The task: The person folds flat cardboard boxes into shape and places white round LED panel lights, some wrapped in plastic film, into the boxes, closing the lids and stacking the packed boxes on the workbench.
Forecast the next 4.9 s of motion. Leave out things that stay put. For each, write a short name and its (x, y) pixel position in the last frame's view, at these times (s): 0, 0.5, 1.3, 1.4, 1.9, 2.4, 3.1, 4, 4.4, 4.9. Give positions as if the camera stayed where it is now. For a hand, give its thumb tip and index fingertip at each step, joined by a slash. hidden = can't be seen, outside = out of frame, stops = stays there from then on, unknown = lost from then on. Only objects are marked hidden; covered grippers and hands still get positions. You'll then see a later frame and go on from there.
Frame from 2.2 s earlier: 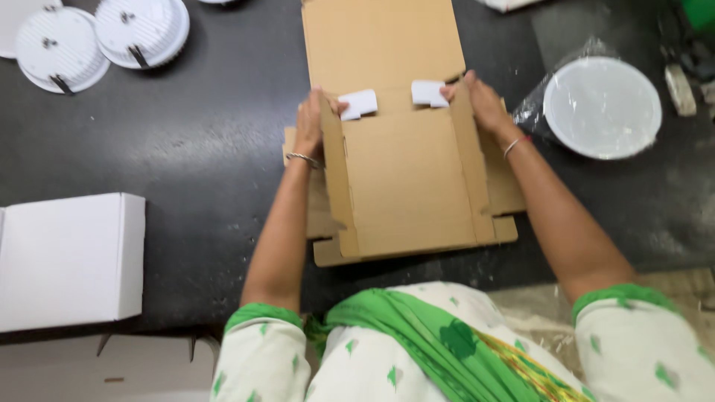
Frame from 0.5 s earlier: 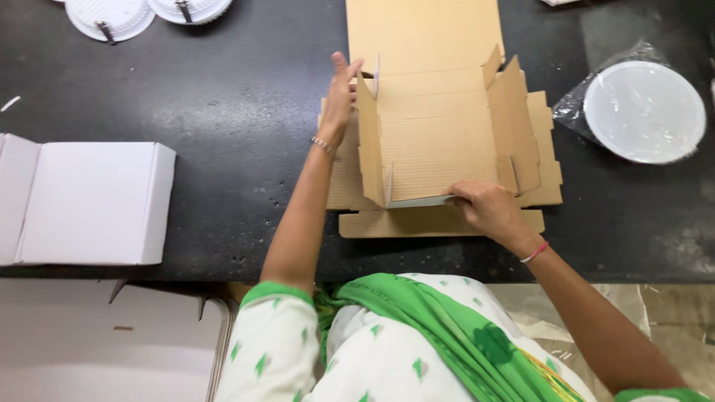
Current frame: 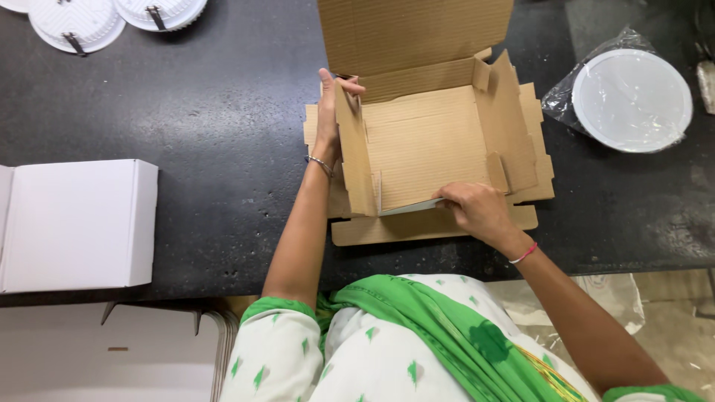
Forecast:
white folding cardboard box: (427, 140) (439, 144) (447, 143) (450, 134) (447, 131) (447, 133) (457, 127) (434, 135) (426, 133) (420, 129)
left hand: (324, 71)/(363, 86) (370, 103)/(350, 84) (383, 118)/(346, 98) (384, 119)/(348, 102) (383, 119)/(346, 100) (391, 163)/(361, 146) (424, 183)/(419, 172) (387, 153)/(396, 137) (457, 217)/(440, 199) (436, 182)/(430, 160)
right hand: (444, 203)/(438, 198) (432, 214)/(399, 194) (412, 196)/(415, 178) (408, 174)/(411, 155) (410, 115)/(398, 126) (428, 200)/(419, 174) (444, 195)/(455, 189) (530, 186)/(516, 163) (520, 178)/(497, 170) (493, 161)/(470, 146)

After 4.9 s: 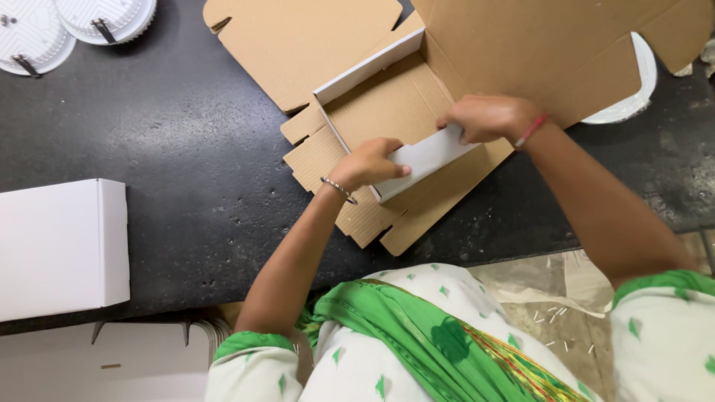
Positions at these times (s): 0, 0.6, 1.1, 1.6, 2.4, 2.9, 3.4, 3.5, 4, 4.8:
white folding cardboard box: (393, 117) (394, 120) (385, 115) (385, 112) (416, 131) (420, 134) (419, 131) (420, 129) (419, 134) (421, 120)
plastic-wrapped round LED light: (628, 95) (628, 95) (628, 95) (628, 95) (531, 115) (419, 128) (416, 138) (416, 138) (416, 138) hidden
left hand: (409, 171)/(402, 149) (435, 177)/(417, 179) (435, 166)/(423, 170) (452, 132)/(430, 96) (421, 195)/(419, 178) (330, 160)/(329, 148) (334, 6)/outside (339, 3)/outside (337, 135)/(354, 110) (360, 175)/(341, 117)
right hand: (465, 143)/(442, 131) (450, 168)/(449, 152) (448, 157)/(450, 145) (503, 114)/(515, 90) (598, 77)/(586, 81) (477, 106)/(471, 104) outside outside (516, 128)/(499, 103) (498, 163)/(496, 115)

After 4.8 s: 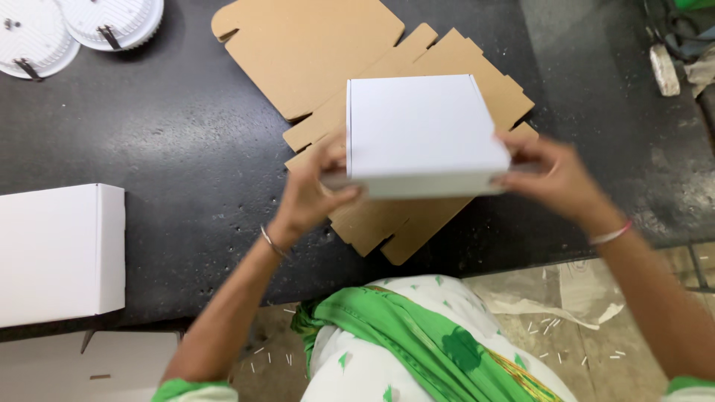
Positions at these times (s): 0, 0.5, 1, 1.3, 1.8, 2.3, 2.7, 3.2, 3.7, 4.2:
white folding cardboard box: (422, 134) (423, 42) (427, 35) (430, 34) (427, 28) (425, 38) (427, 43) (427, 46) (433, 57) (441, 66)
left hand: (362, 187)/(345, 129) (348, 10)/outside outside outside outside (361, 68)/(342, 4) (351, 55)/outside (340, 36)/outside (481, 195)/(468, 153) (571, 255)/(573, 249)
right hand: (498, 178)/(496, 131) (529, 5)/outside outside outside outside (514, 24)/(525, 2) (513, 11)/outside (513, 8)/outside (511, 2)/outside outside

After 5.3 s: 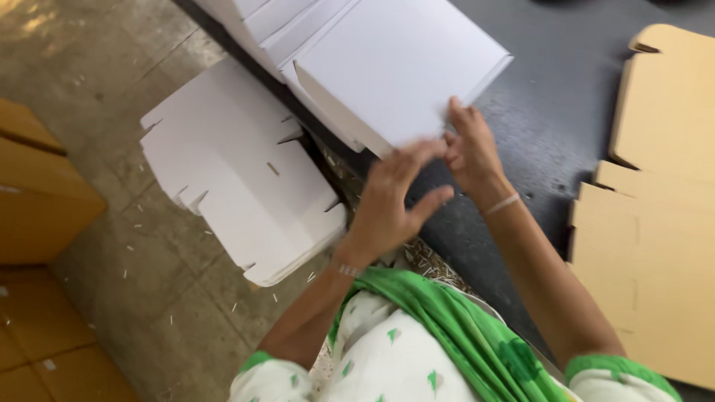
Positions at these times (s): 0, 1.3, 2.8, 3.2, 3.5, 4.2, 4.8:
white folding cardboard box: (400, 67) (349, 48) stops
flat brown cardboard box blank: (659, 212) (659, 212) (610, 233) (605, 251) (482, 239) (224, 229) (243, 183)
left hand: (446, 196)/(439, 154) (409, 154)/(405, 119) (507, 201)/(487, 194) (473, 261)/(458, 246) (356, 289)/(345, 281) (172, 314)/(169, 326) (184, 229)/(171, 247)
right hand: (457, 107)/(452, 106) outside outside outside (630, 340)/(633, 328) (338, 279)/(345, 248) (378, 328)/(379, 312)

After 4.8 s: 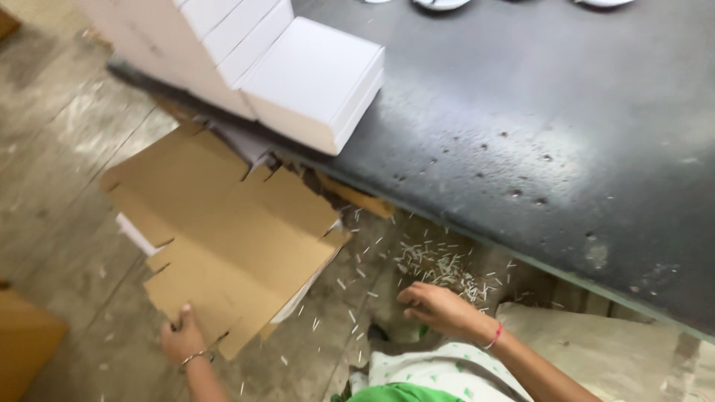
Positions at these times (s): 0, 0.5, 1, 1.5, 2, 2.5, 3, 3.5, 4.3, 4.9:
flat brown cardboard box blank: (229, 240) (211, 220) (211, 220) (211, 220) (211, 220) (211, 220) (211, 220) hidden hidden hidden
white round LED panel light: (441, 3) (441, 3) (441, 3) (441, 3) outside (496, 89) (577, 181) (573, 199) (570, 206) (576, 176)
left hand: (185, 291)/(173, 317) (242, 261)/(217, 262) (430, 117)/(414, 99) outside outside (475, 94)/(456, 72) (544, 152)/(525, 132) outside outside (506, 1)/outside
right hand: (409, 315)/(404, 302) (475, 270)/(468, 260) (510, 195)/(505, 190) (514, 216)/(511, 209) (510, 206)/(507, 201) (531, 192)/(534, 186) (607, 211)/(615, 212) (606, 224)/(617, 227) (603, 236)/(614, 240) (605, 213)/(618, 216)

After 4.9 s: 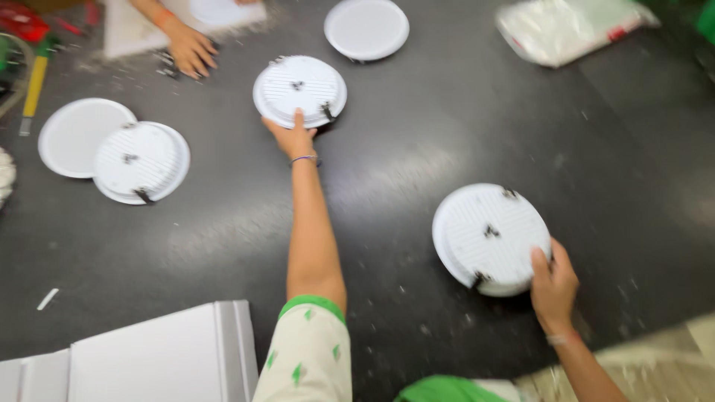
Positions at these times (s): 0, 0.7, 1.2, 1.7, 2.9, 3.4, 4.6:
white round LED panel light: (299, 93) (391, 292) (402, 295) stops
white woven sack: (659, 363) (659, 363) (659, 363) (659, 363) (627, 372) outside outside
left hand: (299, 105)/(258, 106) (361, 334)/(322, 314) (315, 340)/(281, 336) (370, 243)/(357, 223) (611, 351)/(614, 323) outside outside
right hand: (536, 250)/(544, 238) (508, 239)/(511, 231) (530, 252)/(516, 242) (706, 322)/outside outside outside/(687, 400) outside

